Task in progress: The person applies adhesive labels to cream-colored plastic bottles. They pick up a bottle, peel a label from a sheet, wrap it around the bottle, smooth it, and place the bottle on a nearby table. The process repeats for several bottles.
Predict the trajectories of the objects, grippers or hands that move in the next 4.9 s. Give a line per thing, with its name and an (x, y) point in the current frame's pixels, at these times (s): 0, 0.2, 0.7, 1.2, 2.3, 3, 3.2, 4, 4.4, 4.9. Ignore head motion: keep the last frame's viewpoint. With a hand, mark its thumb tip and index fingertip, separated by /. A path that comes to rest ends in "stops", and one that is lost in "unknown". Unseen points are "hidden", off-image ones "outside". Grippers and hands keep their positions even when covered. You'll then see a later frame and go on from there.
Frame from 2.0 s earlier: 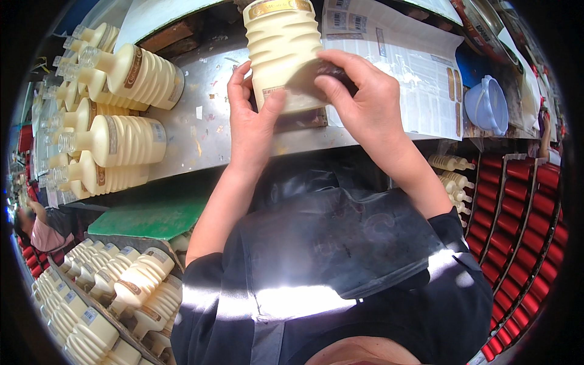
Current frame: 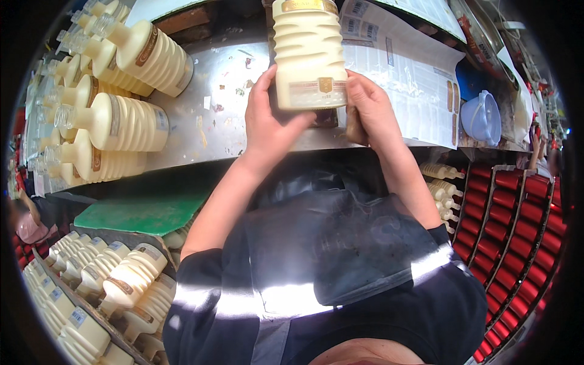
brown flat scraper: (354, 126) (373, 84) (372, 97) (371, 109) (343, 132) (340, 145) (343, 145) (348, 92) (341, 91) (330, 90)
left hand: (307, 105)/(274, 66) (314, 107)/(285, 66) (311, 103)/(289, 64) (307, 85)/(263, 53) (312, 80)/(267, 57) (316, 86)/(263, 53) (314, 86)/(263, 53) (300, 107)/(263, 65) (313, 107)/(280, 65) (320, 101)/(296, 61)
right hand: (346, 78)/(335, 76) (382, 73)/(377, 71) (319, 133)/(309, 117) (370, 80)/(353, 80) (324, 81)/(330, 90) (326, 94)/(324, 85) (333, 94)/(325, 81) (356, 101)/(360, 89) (352, 126)/(348, 116) (337, 131)/(327, 115)

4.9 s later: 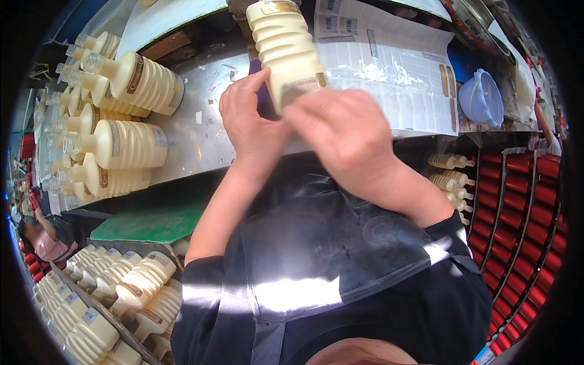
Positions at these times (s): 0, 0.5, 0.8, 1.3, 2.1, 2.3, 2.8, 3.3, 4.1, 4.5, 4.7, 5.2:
cream ribbed bottle: (287, 53) (283, 56) (278, 54) (278, 55) (277, 57) (276, 58) (274, 56) (274, 49) (273, 54) (275, 54) (279, 50) (281, 54)
brown flat scraper: (294, 93) (323, 104) (300, 109) (302, 111) (331, 107) (329, 108) (326, 105) (354, 87) (392, 114) (412, 165) (421, 156) (403, 111)
narrow translucent label strip: (372, 43) (372, 43) (372, 43) (372, 43) (372, 43) (372, 43) (372, 43) (372, 43) (375, 66) (415, 112) (416, 114) (380, 77)
left hand: (299, 104)/(266, 70) (291, 114)/(258, 78) (274, 101)/(243, 78) (267, 89)/(246, 77) (284, 115)/(255, 86) (282, 113)/(251, 82) (284, 112)/(246, 81) (280, 106)/(257, 68) (282, 108)/(242, 70) (284, 108)/(240, 69) (259, 89)/(225, 59) (272, 67)/(248, 47)
right hand: (309, 132)/(293, 119) (334, 92)/(338, 78) (312, 105)/(318, 87) (314, 106)/(321, 89) (335, 96)/(335, 87) (337, 95)/(339, 80) (324, 94)/(324, 84) (364, 80)/(357, 70) (396, 86)/(389, 69) (425, 139)/(426, 131) (425, 129)/(422, 145) (390, 76)/(388, 83)

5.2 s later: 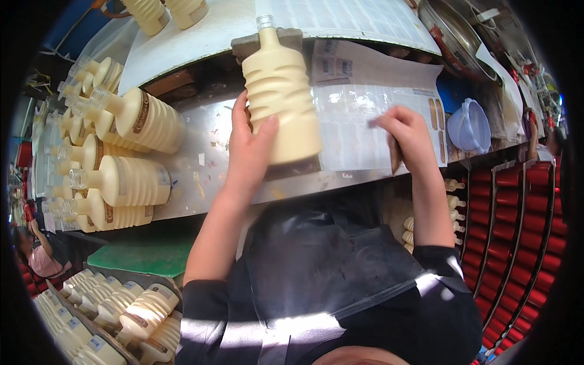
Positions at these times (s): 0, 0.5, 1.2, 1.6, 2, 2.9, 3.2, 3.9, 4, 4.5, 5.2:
brown flat scraper: (394, 153) (329, 93) (328, 92) (328, 91) (328, 97) (326, 100) (325, 109) (318, 112) (319, 112) (328, 128) (334, 121)
narrow translucent label strip: (374, 123) (274, 64) (277, 64) (277, 66) (275, 68) (274, 70) (270, 70) (275, 70) (275, 70) (274, 69) (280, 67)
left hand: (274, 116)/(250, 92) (253, 69)/(246, 65) (253, 66)/(250, 64) (251, 66)/(246, 64) (254, 72)/(250, 64) (270, 80)/(241, 67) (267, 83)/(245, 71) (255, 74)/(253, 67) (255, 76)/(252, 69) (268, 97)/(258, 82) (285, 94)/(251, 79)
right hand: (383, 121)/(380, 127) (300, 56)/(302, 63) (306, 58)/(307, 65) (308, 56)/(306, 62) (300, 54)/(294, 59) (305, 57)/(292, 59) (306, 66)/(290, 59) (294, 66)/(292, 64) (299, 62)/(293, 61) (317, 79)/(305, 67) (314, 80)/(304, 74)

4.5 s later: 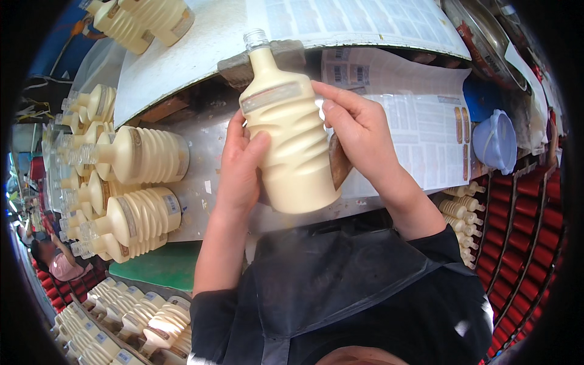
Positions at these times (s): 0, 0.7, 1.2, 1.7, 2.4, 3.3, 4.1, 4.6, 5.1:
cream ribbed bottle: (289, 141) (292, 137) (289, 140) (289, 139) (286, 141) (286, 141) (287, 139) (290, 157) (286, 140)
brown flat scraper: (339, 162) (346, 151) (336, 133) (335, 134) (317, 100) (303, 48) (298, 63) (240, 53) (308, 55)
narrow translucent label strip: (271, 97) (284, 91) (277, 95) (278, 95) (277, 96) (279, 94) (275, 96) (273, 95) (270, 93)
left hand: (268, 131)/(258, 104) (287, 128)/(249, 102) (244, 94)/(252, 84) (246, 94)/(253, 84) (247, 94)/(256, 81) (228, 92)/(263, 74) (245, 94)/(260, 79) (261, 127)/(242, 89) (281, 147)/(239, 101)
right hand: (326, 104)/(312, 85) (323, 102)/(312, 91) (298, 81)/(296, 77) (299, 84)/(296, 79) (316, 84)/(318, 64) (296, 41)/(298, 8) (309, 55)/(312, 29) (256, 69)/(254, 41) (319, 59)/(324, 32)

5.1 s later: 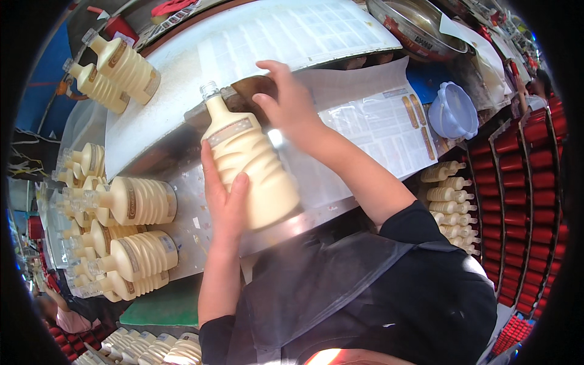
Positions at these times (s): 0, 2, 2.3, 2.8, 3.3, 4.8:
brown flat scraper: (253, 93) hidden (422, 59) (318, 229) (326, 208) (318, 220)
narrow translucent label strip: (229, 131) (214, 142) (224, 133) (227, 132) (228, 128) (228, 126)
barcode label: hidden hidden (389, 37) (269, 205) (263, 199) (266, 197)
left hand: (245, 173)/(207, 143) (227, 187)/(198, 162) (226, 185)/(205, 162) (229, 207)/(220, 179) (246, 198)/(221, 180) (254, 202)/(223, 180)
right hand: (262, 94)/(261, 70) (423, 10)/(428, 9) (403, 25)/(398, 21) (272, 194)/(272, 189) (288, 173)/(286, 160) (274, 196)/(280, 164)

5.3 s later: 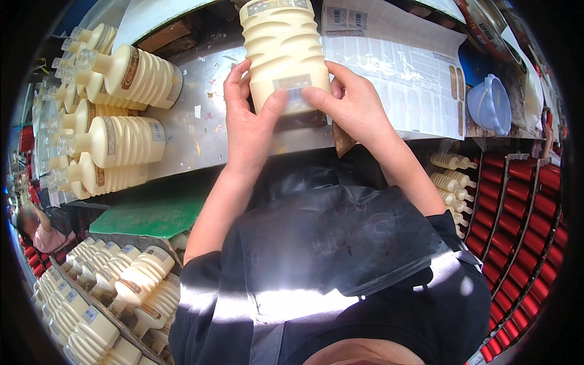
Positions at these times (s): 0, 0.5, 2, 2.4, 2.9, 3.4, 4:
brown flat scraper: (343, 137) (343, 138) hidden (320, 78) (322, 81) (324, 84) hidden
left hand: (285, 92)/(248, 63) (292, 94)/(247, 62) (260, 88)/(246, 62) (286, 84)/(245, 60) (264, 75)/(246, 58) (274, 81)/(251, 60) (267, 71)/(252, 55)
right hand: (305, 91)/(317, 65) (306, 90)/(317, 67) (307, 129)/(295, 121) (325, 79)/(331, 56) (310, 122)/(302, 113) (324, 84)/(337, 71) (311, 129)/(304, 120)

